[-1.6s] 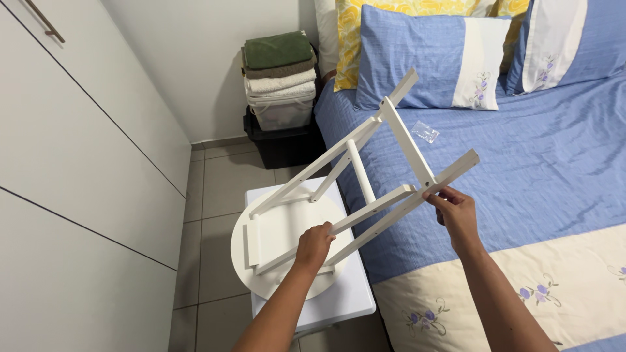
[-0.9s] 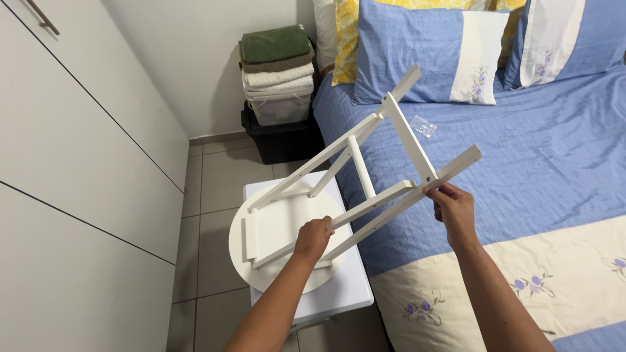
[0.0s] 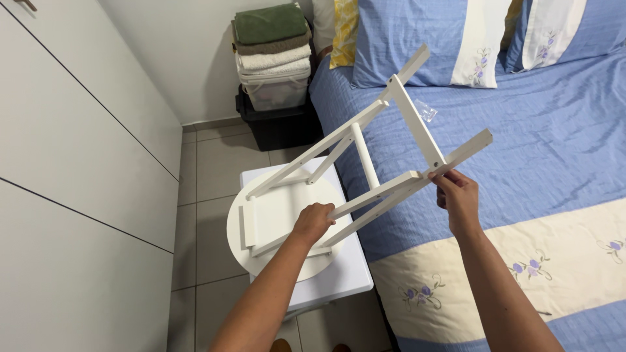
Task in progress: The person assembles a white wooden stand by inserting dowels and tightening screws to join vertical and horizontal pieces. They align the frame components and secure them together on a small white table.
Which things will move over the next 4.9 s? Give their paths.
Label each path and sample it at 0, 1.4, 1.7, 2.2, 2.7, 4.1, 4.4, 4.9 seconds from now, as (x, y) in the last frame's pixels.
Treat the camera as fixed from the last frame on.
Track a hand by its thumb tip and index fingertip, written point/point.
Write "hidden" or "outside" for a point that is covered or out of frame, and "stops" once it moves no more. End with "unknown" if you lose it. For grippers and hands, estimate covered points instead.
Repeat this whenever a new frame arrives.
white wooden folding stand: (337, 190) (329, 179) (309, 177) (310, 180) (309, 173) (313, 167) (309, 164) (306, 164)
left hand: (335, 221)/(331, 219) (316, 125)/(316, 125) (327, 77)/(337, 85) (342, 93)/(347, 101) (354, 94)/(359, 97) (355, 156)/(361, 138) (373, 175)/(380, 162) (372, 176)/(377, 161)
right hand: (432, 174)/(428, 174) (408, 162)/(421, 153) (379, 144)/(393, 139) (383, 159)/(394, 159) (383, 167)/(400, 168) (400, 172)/(400, 171) stops

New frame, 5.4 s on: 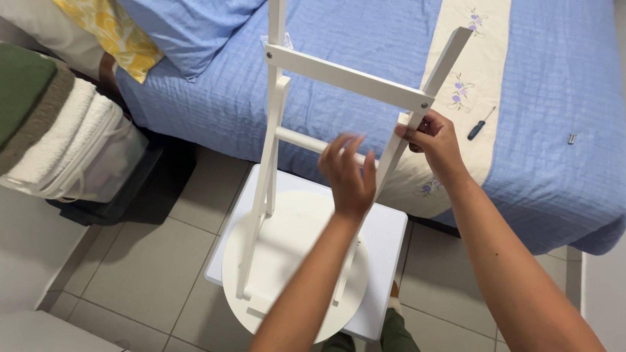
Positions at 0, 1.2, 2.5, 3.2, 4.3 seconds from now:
white wooden folding stand: (309, 196) (322, 195) (346, 207) (324, 227) (332, 224)
left hand: (371, 157)/(360, 141) (389, 192)/(372, 176) (367, 225)/(357, 218) (346, 234)/(334, 229) (349, 233)/(334, 226)
right hand: (399, 129)/(402, 120) (379, 185)/(389, 176) (389, 148)/(392, 157) (356, 165)/(353, 164) (364, 179)/(354, 171)

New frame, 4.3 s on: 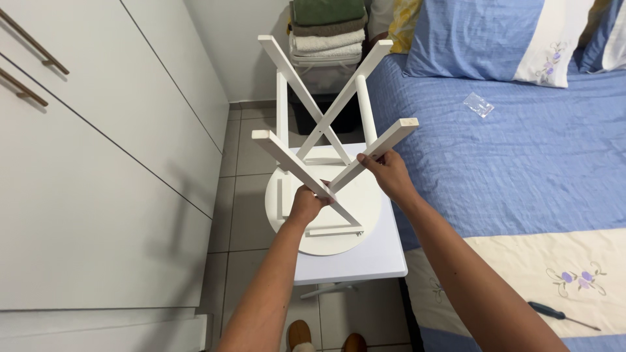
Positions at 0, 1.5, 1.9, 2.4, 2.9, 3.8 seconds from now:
white wooden folding stand: (326, 168) (323, 190) (313, 190) (330, 185) stops
left hand: (333, 200)/(331, 187) (269, 220)/(262, 215) (258, 232)/(252, 228) (320, 259)/(309, 249) outside outside
right hand: (359, 157)/(366, 158) (423, 219)/(424, 224) (414, 221)/(410, 223) (414, 283)/(407, 276) outside outside

